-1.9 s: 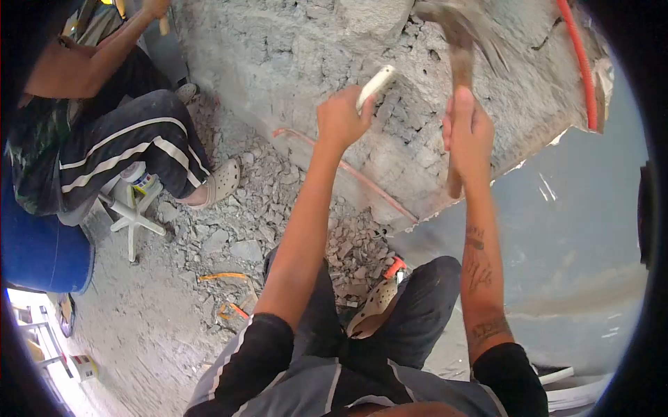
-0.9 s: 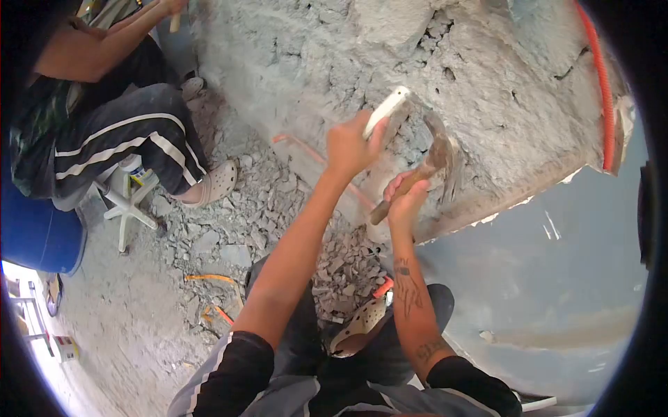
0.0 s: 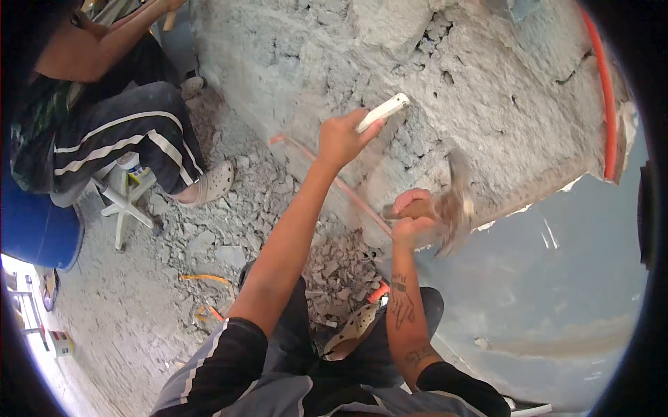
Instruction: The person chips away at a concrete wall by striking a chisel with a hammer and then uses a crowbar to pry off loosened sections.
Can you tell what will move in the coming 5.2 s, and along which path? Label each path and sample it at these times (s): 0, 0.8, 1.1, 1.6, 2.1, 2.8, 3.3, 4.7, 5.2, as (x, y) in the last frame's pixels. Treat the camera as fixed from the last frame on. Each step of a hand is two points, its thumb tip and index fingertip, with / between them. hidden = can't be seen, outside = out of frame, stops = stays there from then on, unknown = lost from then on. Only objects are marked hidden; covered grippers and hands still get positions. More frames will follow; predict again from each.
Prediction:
claw hammer with wooden handle: (436, 208) (453, 210) (459, 198) (415, 159) (417, 170) (492, 154) (505, 139) (438, 62) (456, 65)
white-handled chisel: (381, 113) (381, 109) (381, 109) (381, 108) (377, 104) (400, 100) (395, 103) (374, 89) (373, 91)
left hand: (381, 120)/(366, 121) (382, 116)/(367, 120) (383, 115)/(367, 118) (385, 117)/(368, 119) (381, 114)/(363, 118) (400, 113)/(387, 120) (397, 116)/(386, 126) (373, 93)/(367, 108) (372, 93)/(365, 104)
right hand: (430, 206)/(405, 193) (440, 188)/(404, 185) (441, 174)/(412, 182) (411, 173)/(400, 176) (422, 176)/(390, 186) (472, 156)/(458, 161) (499, 146)/(472, 155) (438, 71)/(459, 85) (437, 55)/(454, 74)

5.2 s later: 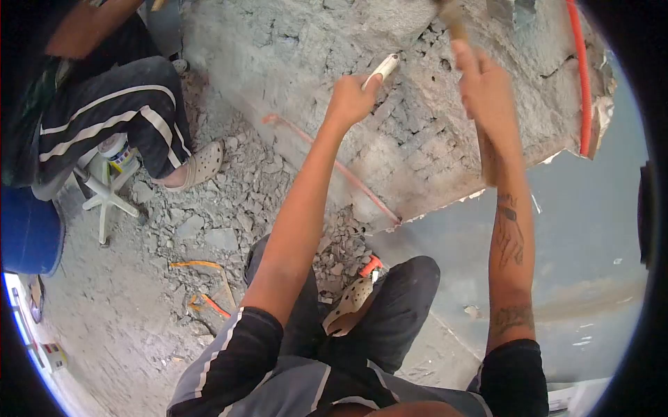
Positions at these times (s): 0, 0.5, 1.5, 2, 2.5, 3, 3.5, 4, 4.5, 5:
claw hammer with wooden handle: (464, 57) (466, 84) (436, 115) (456, 159) (439, 152) (424, 93) (477, 129) (450, 120) (407, 96) (442, 134)
white-handled chisel: (380, 72) (379, 71) (385, 92) (396, 74) (383, 62) (374, 61) (374, 61) (372, 61) (367, 63) (374, 64)
left hand: (381, 74)/(370, 83) (377, 75)/(373, 90) (387, 94)/(374, 98) (392, 85)/(379, 78) (379, 75)/(366, 77) (370, 73)/(358, 76) (373, 73)/(359, 76) (373, 72)/(356, 77) (363, 77)/(348, 77) (374, 80)/(364, 84)
right hand: (453, 49)/(460, 64) (458, 89)/(459, 112) (438, 111)/(442, 129) (458, 161)/(433, 167) (442, 160)/(417, 163) (420, 102)/(409, 116) (433, 109)/(417, 119) (443, 103)/(419, 112) (412, 92)/(399, 118) (441, 136)/(417, 151)

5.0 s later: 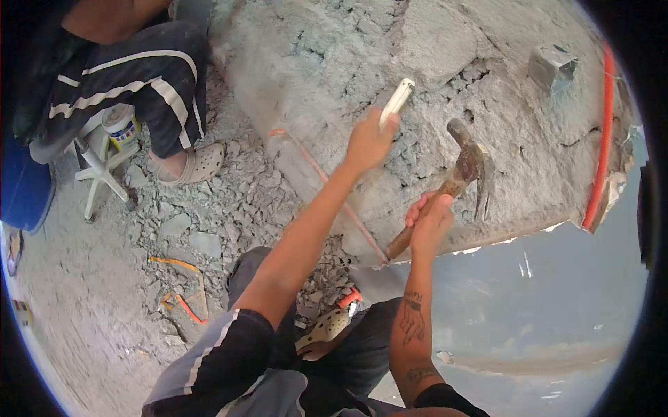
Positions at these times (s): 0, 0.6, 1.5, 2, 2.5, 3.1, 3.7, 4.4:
claw hammer with wooden handle: (451, 189) (436, 188) (435, 182) (407, 159) (408, 164) (420, 177) (405, 150) (418, 146)
white-handled chisel: (396, 101) (367, 90) (399, 104) (396, 107) (383, 98) (392, 105) (397, 109) (394, 101)
left hand: (393, 118)/(381, 120) (364, 105)/(362, 110) (388, 119)/(384, 100) (386, 122)/(382, 104) (375, 114)/(369, 99) (385, 125)/(377, 107) (384, 124)/(382, 106) (385, 118)/(379, 101)
right hand: (450, 191)/(422, 200) (434, 192)/(409, 200) (446, 188)/(415, 181) (415, 157)/(395, 166) (404, 152)/(384, 167) (431, 177)/(397, 176) (412, 157)/(392, 162) (432, 148)/(399, 160)

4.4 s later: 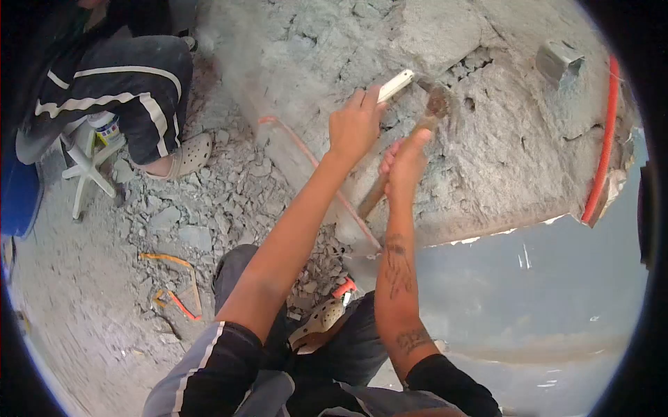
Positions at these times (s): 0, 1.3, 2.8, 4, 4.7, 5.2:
claw hammer with wooden handle: (417, 133) (454, 177) (483, 175) (458, 174) (450, 166) (463, 166)
white-handled chisel: (392, 87) (417, 103) (406, 106) (406, 103) (403, 101) (392, 94)
left hand: (383, 104)/(377, 87) (403, 120)/(396, 101) (390, 117)/(387, 99) (405, 115)/(394, 97) (398, 118)/(387, 99) (392, 107)/(380, 92)
right hand: (433, 136)/(397, 147) (466, 191)/(429, 175) (492, 177)/(458, 179) (460, 176)/(431, 173) (446, 171)/(429, 164) (460, 173)/(437, 167)

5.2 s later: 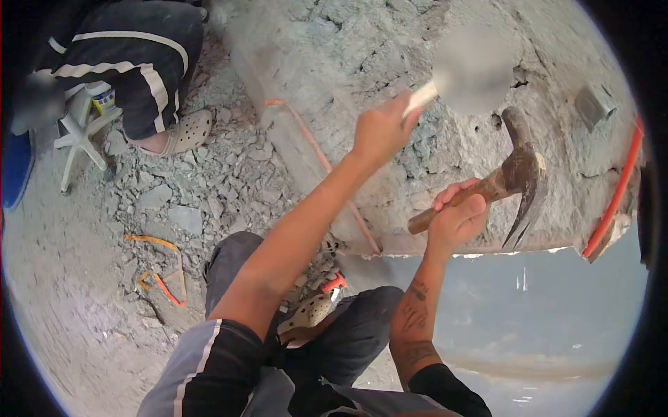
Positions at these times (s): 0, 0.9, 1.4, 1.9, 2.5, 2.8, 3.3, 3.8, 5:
claw hammer with wooden handle: (488, 189) (525, 196) (476, 158) (470, 153) (485, 164) (521, 161) (502, 91) (545, 109) (433, 274)
white-handled chisel: (421, 97) (433, 100) (430, 98) (431, 96) (412, 103) (426, 77) (422, 84) (422, 84) (347, 81)
left hand: (419, 111)/(409, 93) (427, 121)/(413, 103) (426, 117)/(408, 107) (428, 116)/(409, 105) (412, 114)/(392, 113) (422, 85)/(408, 85) (422, 91)/(412, 89) (421, 94)/(409, 90) (347, 91)/(324, 95)
right hand: (486, 197)/(460, 183) (508, 186)/(484, 183) (474, 155)/(472, 156) (466, 144)/(458, 162) (494, 160)/(460, 173) (530, 159)/(503, 159) (495, 103)/(501, 111) (524, 102)/(521, 110) (441, 248)/(429, 256)

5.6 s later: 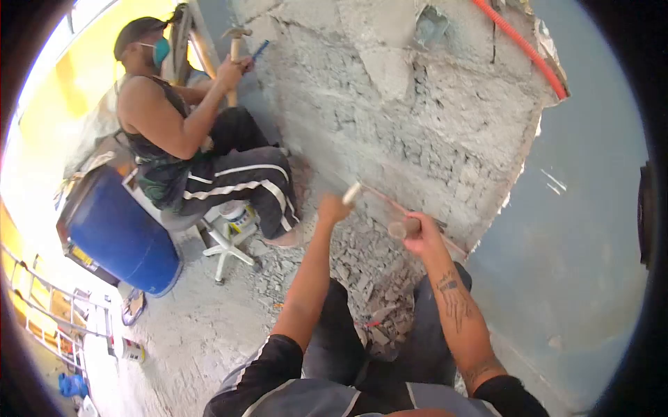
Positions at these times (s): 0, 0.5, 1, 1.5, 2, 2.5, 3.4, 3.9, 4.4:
claw hammer with wooden handle: (409, 226) (424, 218) (431, 230) (424, 224) (437, 223) (440, 221) (410, 217) (424, 177) (425, 169)
white-handled chisel: (350, 195) (359, 239) (369, 251) (377, 262) (389, 261) (391, 262) (386, 216) (389, 142) (395, 128)
left hand: (353, 205)/(340, 203) (362, 247)/(353, 237) (360, 263)/(357, 250) (376, 267)/(374, 259) (380, 270)/(376, 259) (379, 271)/(378, 260) (382, 226)/(374, 223) (390, 157)/(380, 157) (393, 139)/(385, 135)
right hand: (409, 210)/(409, 211) (424, 208)/(419, 215) (436, 214)/(423, 220) (428, 216)/(420, 221) (433, 219)/(427, 224) (437, 216)/(428, 224) (414, 217)/(402, 236) (427, 180)/(418, 193) (426, 168)/(412, 183)

